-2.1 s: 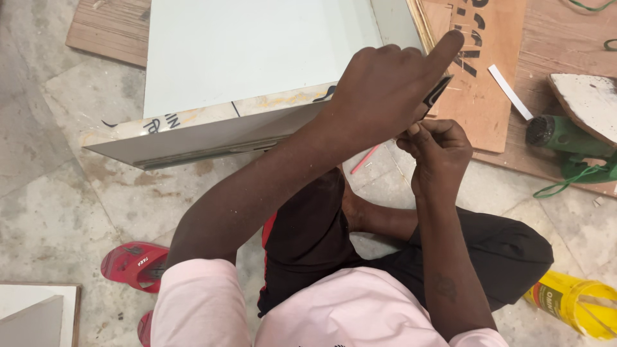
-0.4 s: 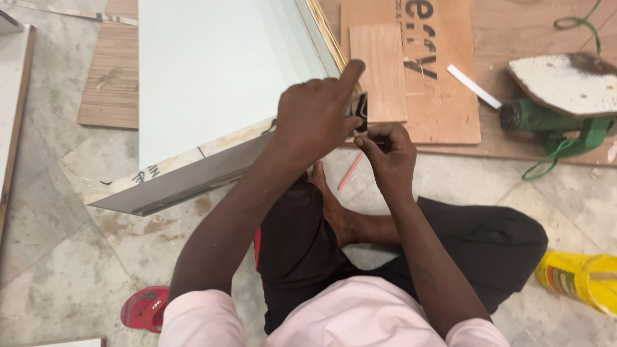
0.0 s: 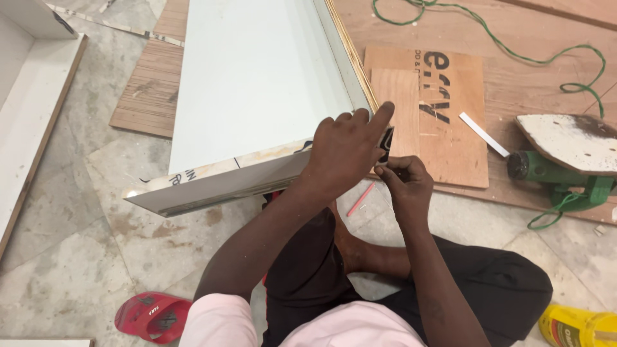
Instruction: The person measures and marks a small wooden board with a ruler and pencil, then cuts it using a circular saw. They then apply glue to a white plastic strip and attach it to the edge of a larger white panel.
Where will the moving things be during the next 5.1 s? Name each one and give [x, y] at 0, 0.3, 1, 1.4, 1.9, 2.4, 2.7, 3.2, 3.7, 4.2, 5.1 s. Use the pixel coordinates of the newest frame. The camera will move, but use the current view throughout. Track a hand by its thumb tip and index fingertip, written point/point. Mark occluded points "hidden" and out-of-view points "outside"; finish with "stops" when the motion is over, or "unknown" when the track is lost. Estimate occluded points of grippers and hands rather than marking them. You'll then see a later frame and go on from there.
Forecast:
short white plastic edge strip: [386, 145] [386, 147] [407, 157] [420, 163] [446, 167] [492, 210] [484, 217] [495, 224] [515, 228] [494, 203] [460, 178]
flat glue spreader stick, white on one side and brown on the other: outside outside outside outside outside outside outside [616, 330] outside [603, 250] [522, 193]
left hand: [379, 156]/[385, 104] [379, 158]/[385, 102] [394, 163]/[394, 127] [425, 192]/[419, 159] [452, 182]/[456, 175] [489, 221]/[492, 220] [486, 230]/[488, 227] [496, 235]/[496, 233] [513, 232]/[517, 227] [481, 201]/[496, 196] [442, 179]/[467, 167]
right hand: [380, 169]/[387, 165] [381, 169]/[387, 167] [382, 171]/[387, 171] [434, 183]/[442, 186] [475, 219]/[488, 219] outside outside outside outside outside [549, 228]/[534, 207]

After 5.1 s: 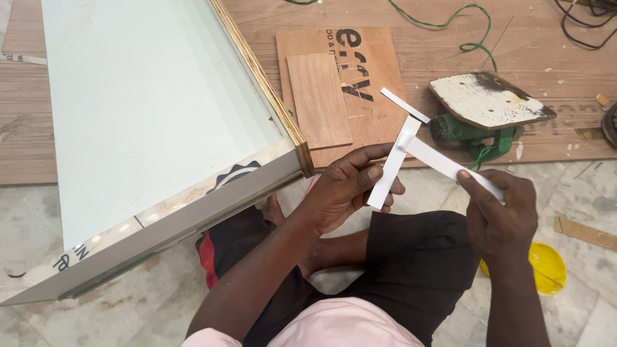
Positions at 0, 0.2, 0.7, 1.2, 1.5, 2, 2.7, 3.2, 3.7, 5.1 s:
short white plastic edge strip: [394, 163] [396, 160] [392, 148] [395, 148] [392, 149] [385, 174] [363, 177] [363, 178] [365, 182] [365, 177]
flat glue spreader stick, white on one side and brown on the other: [451, 169] [458, 161] [482, 141] [434, 160] [478, 147] [444, 200] [456, 186] [418, 174] [414, 154] [421, 152]
left hand: [377, 168]/[399, 149] [380, 166]/[399, 147] [375, 154]/[393, 137] [380, 155]/[395, 135] [375, 157]/[390, 138] [367, 177]/[386, 159] [349, 179]/[367, 162] [348, 179]/[367, 163] [350, 184]/[369, 168] [347, 179]/[368, 164]
right hand: [476, 192]/[462, 176] [491, 183]/[470, 166] [507, 170]/[500, 168] [461, 170]/[458, 168] [507, 173]/[503, 173] [442, 210]/[435, 206] [466, 218]/[455, 199] [444, 202]/[438, 187] [441, 181]/[432, 169] [447, 175]/[440, 167]

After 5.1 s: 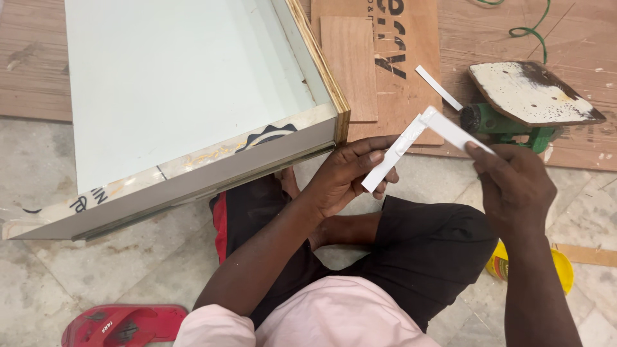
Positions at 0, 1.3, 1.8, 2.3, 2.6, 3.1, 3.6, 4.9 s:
short white plastic edge strip: [394, 153] [397, 150] [399, 148] [410, 138] [409, 134] [407, 132] [409, 132] [406, 120]
flat glue spreader stick, white on one side and brown on the other: [457, 135] [434, 154] [443, 140] [436, 140] [428, 150] [444, 140] [446, 137] [425, 144]
right hand: [479, 162]/[475, 153] [439, 179]/[444, 160] [443, 173]/[443, 151] [436, 171]/[439, 149] [431, 173]/[433, 153] [466, 169]/[463, 150] [466, 166]/[460, 146] [443, 171]/[440, 151]

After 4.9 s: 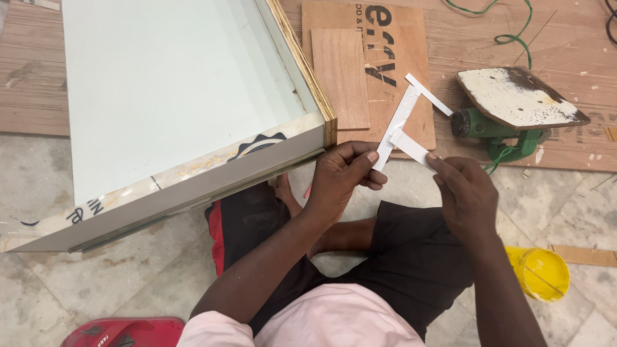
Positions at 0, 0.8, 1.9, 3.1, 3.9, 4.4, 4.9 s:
short white plastic edge strip: [396, 128] [407, 129] [404, 134] [417, 144] [400, 150] [397, 168] [399, 170]
flat glue spreader stick, white on one side and brown on the other: [415, 150] [415, 168] [419, 159] [476, 162] [476, 147] [487, 125] [486, 127]
left hand: [370, 154]/[380, 150] [376, 161]/[383, 151] [377, 163]/[384, 155] [399, 124]/[421, 124] [394, 133]/[413, 139] [403, 145]/[418, 142] [403, 147]/[419, 149]
right hand: [434, 176]/[430, 158] [435, 180]/[423, 176] [435, 186]/[432, 168] [424, 187]/[425, 189] [479, 165]/[494, 145] [509, 127]/[502, 97] [520, 126]/[510, 95]

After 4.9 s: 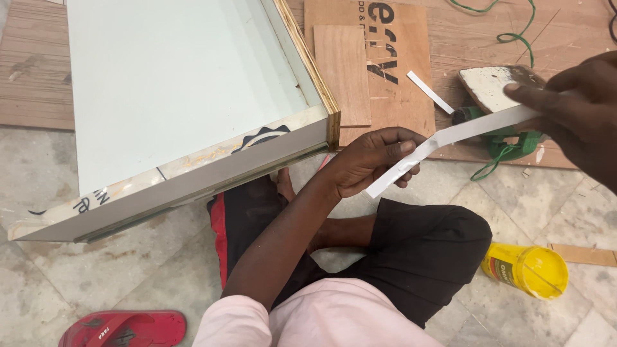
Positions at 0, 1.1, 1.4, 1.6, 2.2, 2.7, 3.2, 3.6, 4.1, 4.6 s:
short white plastic edge strip: [403, 167] [406, 163] [404, 149] [404, 140] [410, 138] [409, 132] [404, 127] stops
flat glue spreader stick, white on one side and brown on the other: [492, 122] [497, 106] [516, 113] [473, 153] [440, 155] [435, 164] [444, 167] [445, 173] [443, 170] [433, 166]
left hand: [407, 144]/[424, 145] [401, 141]/[421, 141] [397, 130]/[418, 127] [398, 124]/[415, 121] [401, 139]/[412, 120] [398, 135]/[407, 116] [387, 127]/[398, 109] [386, 125]/[395, 110] [385, 123]/[398, 109] [389, 128]/[398, 113]
right hand: [526, 121]/[516, 90] [529, 114]/[525, 80] [519, 137]/[530, 111] [476, 181]/[472, 160] [457, 196]/[455, 171] [451, 203]/[447, 177] [450, 204]/[454, 179] [452, 211]/[456, 187] [452, 207]/[457, 185] [447, 202]/[449, 181]

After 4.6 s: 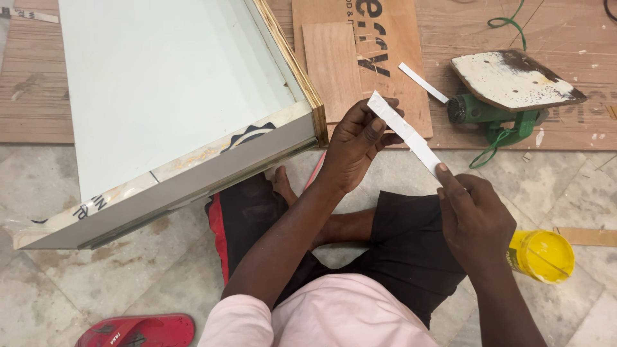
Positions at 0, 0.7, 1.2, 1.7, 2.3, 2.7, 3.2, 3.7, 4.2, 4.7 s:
short white plastic edge strip: [395, 120] [396, 122] [402, 127] [425, 111] [426, 106] [416, 106] [411, 106] [412, 106] [407, 103] [406, 102]
flat glue spreader stick, white on one side and brown on the other: [426, 157] [450, 164] [461, 160] [477, 133] [495, 119] [484, 117] [485, 117] [480, 122] [478, 121] [484, 114]
left hand: [379, 121]/[387, 106] [378, 118]/[390, 101] [389, 125]/[401, 109] [419, 113]/[426, 96] [419, 105]/[425, 90] [406, 104]/[410, 89] [401, 104]/[407, 90] [404, 107]/[407, 89] [399, 102]/[402, 86] [397, 101]/[400, 84]
right hand: [442, 192]/[442, 171] [459, 195]/[461, 174] [474, 192]/[476, 172] [485, 179]/[494, 152] [502, 169]/[511, 141] [493, 162]/[502, 138] [495, 163]/[505, 138] [490, 166]/[499, 142] [489, 165]/[500, 142] [492, 161]/[507, 134]

